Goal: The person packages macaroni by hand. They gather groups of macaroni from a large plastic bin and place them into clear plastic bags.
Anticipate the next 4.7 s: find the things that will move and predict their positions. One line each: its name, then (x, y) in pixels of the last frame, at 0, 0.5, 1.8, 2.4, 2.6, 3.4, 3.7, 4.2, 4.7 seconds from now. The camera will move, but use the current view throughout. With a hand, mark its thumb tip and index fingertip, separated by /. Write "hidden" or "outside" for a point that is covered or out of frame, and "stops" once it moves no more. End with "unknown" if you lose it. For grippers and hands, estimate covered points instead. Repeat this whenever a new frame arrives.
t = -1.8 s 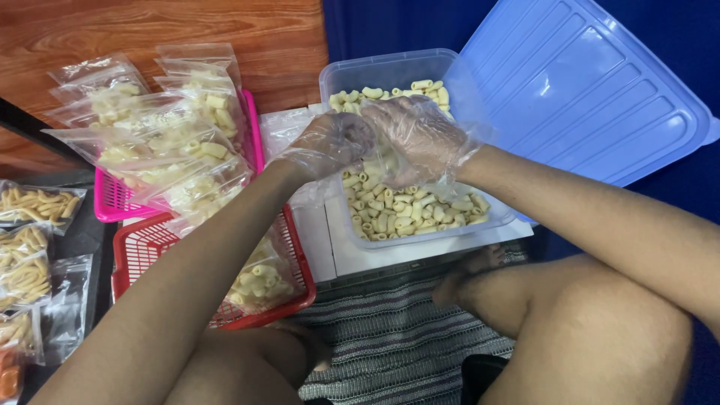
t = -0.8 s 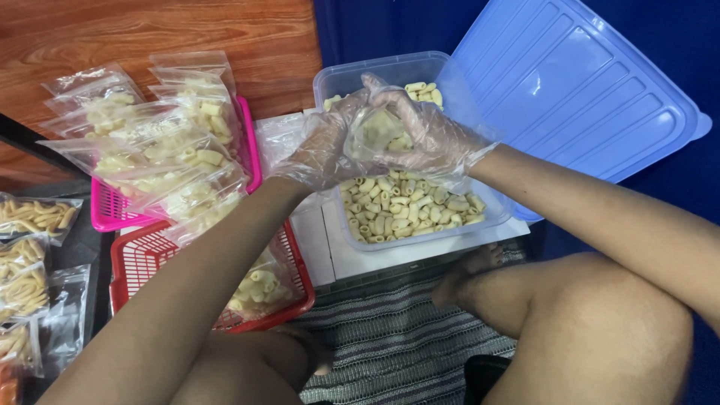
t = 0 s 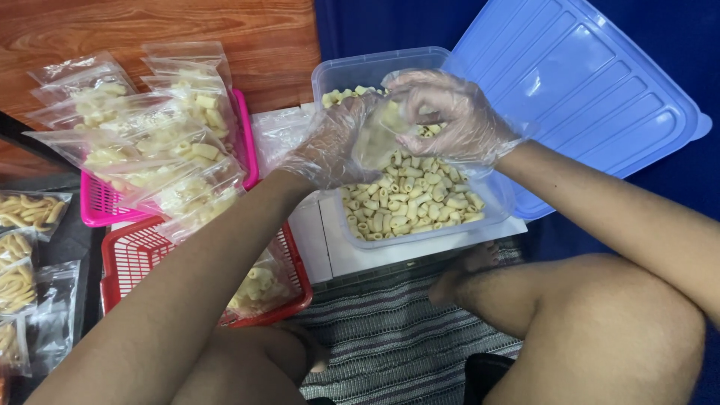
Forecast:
clear zip bag: (377, 137) (381, 135) (401, 177) (394, 177) (395, 173) (387, 163) (388, 164) (388, 162) (386, 156)
left hand: (388, 179)/(380, 99) (379, 177)/(369, 95) (397, 206)/(405, 148) (396, 192)/(418, 145) (394, 192)/(415, 142) (388, 179)/(406, 124) (389, 181)/(405, 126) (387, 179)/(407, 125) (394, 172)/(405, 115)
right hand: (397, 136)/(411, 126) (413, 140)/(397, 111) (409, 193)/(417, 183) (415, 201)/(411, 191) (416, 201)/(408, 188) (417, 214)/(418, 208) (437, 213)/(427, 207) (432, 226)/(426, 215) (409, 154)/(412, 151)

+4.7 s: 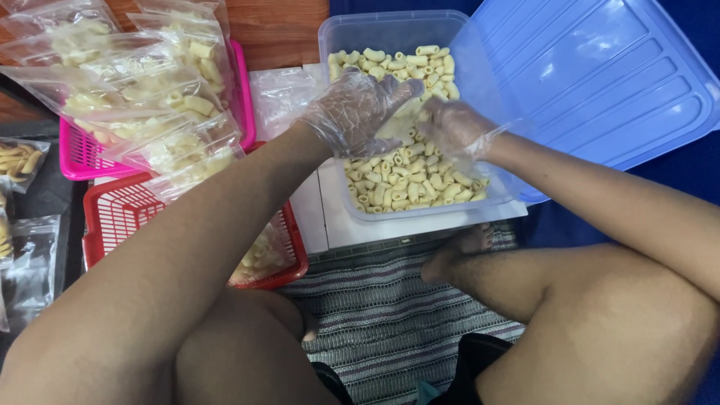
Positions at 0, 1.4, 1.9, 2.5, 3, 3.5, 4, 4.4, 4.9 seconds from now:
clear zip bag: (394, 124) (377, 104) (374, 115) (390, 115) (394, 97) (391, 101) stops
left hand: (401, 142)/(419, 80) (406, 92)/(399, 44) (399, 112)/(394, 76) (421, 117)/(411, 68) (417, 56)/(387, 44) (410, 56)/(379, 49) (413, 64)/(383, 48) (384, 48)/(371, 57) (389, 48)/(369, 43)
right hand: (418, 124)/(420, 122) (435, 53)/(438, 60) (433, 85)/(420, 68) (402, 73)/(403, 51) (397, 91)/(397, 104) (390, 104)/(373, 126) (384, 113)/(392, 109) (387, 141)/(384, 137) (380, 131)/(391, 146)

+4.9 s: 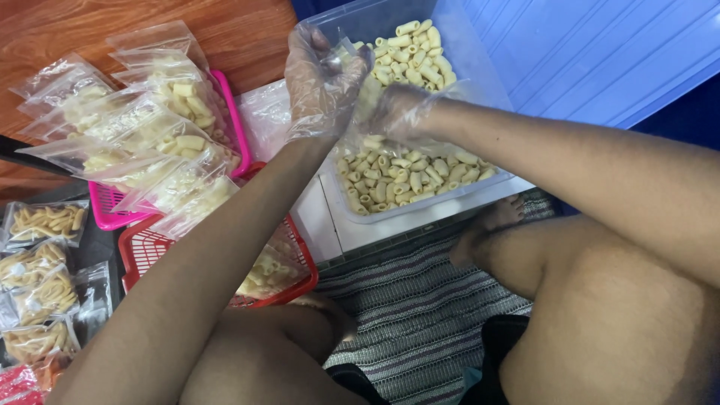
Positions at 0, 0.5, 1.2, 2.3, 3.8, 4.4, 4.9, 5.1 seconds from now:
clear zip bag: (360, 104) (362, 104) (373, 105) (380, 118) (378, 120) stops
left hand: (341, 49)/(317, 50) (336, 42)/(317, 53) (391, 74)/(387, 37) (399, 141)/(388, 70) (398, 142)/(383, 87) (389, 145)/(379, 82) (386, 144)/(376, 85) (387, 145)/(379, 79)
right hand: (358, 131)/(373, 145) (365, 133)/(385, 143) (367, 154)/(361, 138) (418, 114)/(415, 110) (431, 160)/(436, 144) (411, 97)/(408, 94) (430, 105)/(421, 87) (421, 98)/(410, 79)

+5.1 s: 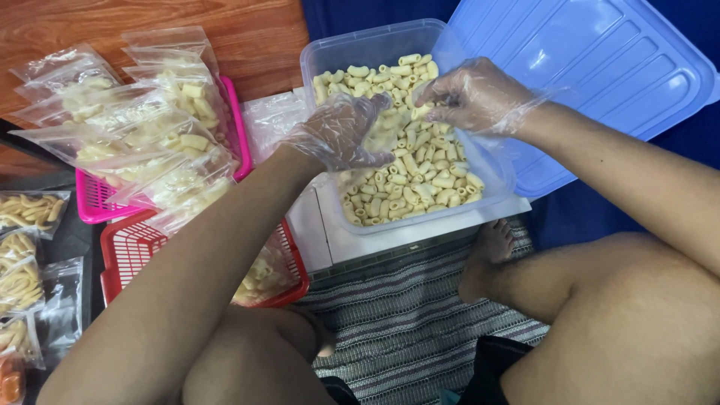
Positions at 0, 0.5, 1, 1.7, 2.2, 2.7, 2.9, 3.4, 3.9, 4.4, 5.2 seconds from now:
clear zip bag: (380, 135) (380, 134) (378, 132) (391, 111) (392, 104) (390, 102) (388, 99) (388, 104) (392, 102) (396, 93) (397, 95)
left hand: (392, 161)/(388, 100) (393, 160)/(387, 95) (401, 152)/(381, 84) (390, 88)/(373, 65) (382, 68)/(367, 62) (385, 101)/(376, 98) (380, 101)/(362, 99) (380, 120)/(375, 113) (362, 102)/(356, 96) (386, 122)/(384, 109) (385, 127)/(390, 110)
right hand: (426, 120)/(416, 103) (407, 116)/(392, 91) (390, 100)/(376, 66) (397, 108)/(396, 116) (393, 116)/(392, 101) (395, 98)/(384, 90) (391, 94)/(378, 88) (388, 100)/(376, 88) (392, 98)/(383, 88) (399, 92)/(389, 77) (396, 97)/(403, 88)

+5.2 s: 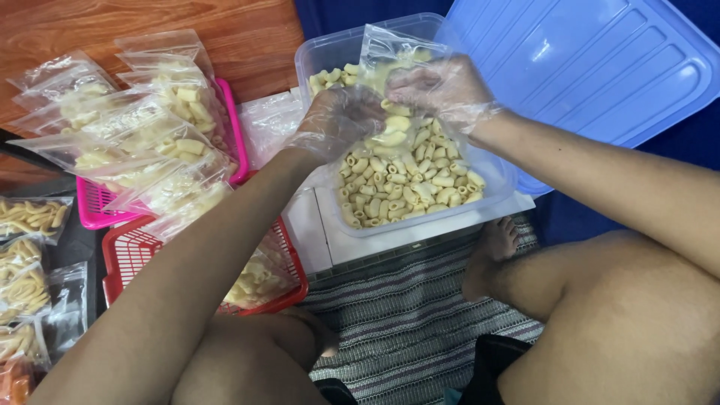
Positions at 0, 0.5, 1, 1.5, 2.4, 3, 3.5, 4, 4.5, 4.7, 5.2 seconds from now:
clear zip bag: (391, 94) (382, 96) (379, 95) (375, 107) (374, 99) (377, 128) (379, 131) (380, 138) (362, 144) (353, 138) (367, 129)
left hand: (380, 128)/(385, 110) (386, 98)/(387, 99) (385, 108)/(386, 97) (376, 110)/(378, 102) (361, 81)/(356, 72) (413, 156)/(355, 48) (408, 145)/(358, 57) (408, 167)/(372, 74) (379, 164)/(372, 115) (368, 112)/(370, 111) (394, 124)/(371, 101)
right hand: (390, 98)/(397, 87) (388, 119)/(387, 110) (389, 103)/(406, 118) (382, 124)/(377, 116) (384, 121)/(382, 113) (380, 159)/(372, 153) (387, 166)/(389, 170) (403, 184)/(422, 187) (413, 202)/(416, 190) (414, 197)/(410, 189) (406, 178)/(410, 185)

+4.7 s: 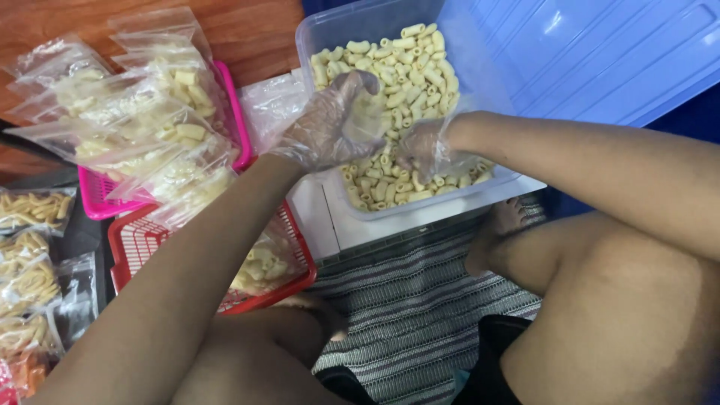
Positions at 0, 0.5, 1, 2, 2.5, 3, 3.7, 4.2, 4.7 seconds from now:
clear zip bag: (362, 121) (376, 112) (392, 111) (386, 113) (393, 100) (385, 106) (386, 106) (386, 99) (386, 105)
left hand: (378, 94)/(380, 92) (405, 106)/(380, 82) (410, 120)/(395, 85) (391, 108)/(389, 80) (378, 83)/(365, 76) (371, 65)/(355, 74) (375, 55)/(365, 64) (423, 99)/(361, 17) (414, 108)/(391, 53)
right hand: (425, 182)/(420, 174) (417, 163)/(421, 170) (420, 137)/(421, 144) (401, 65)/(408, 66) (392, 108)/(383, 102) (375, 111)/(375, 102) (382, 121)/(387, 118) (411, 118)/(372, 102) (391, 153)/(365, 108)

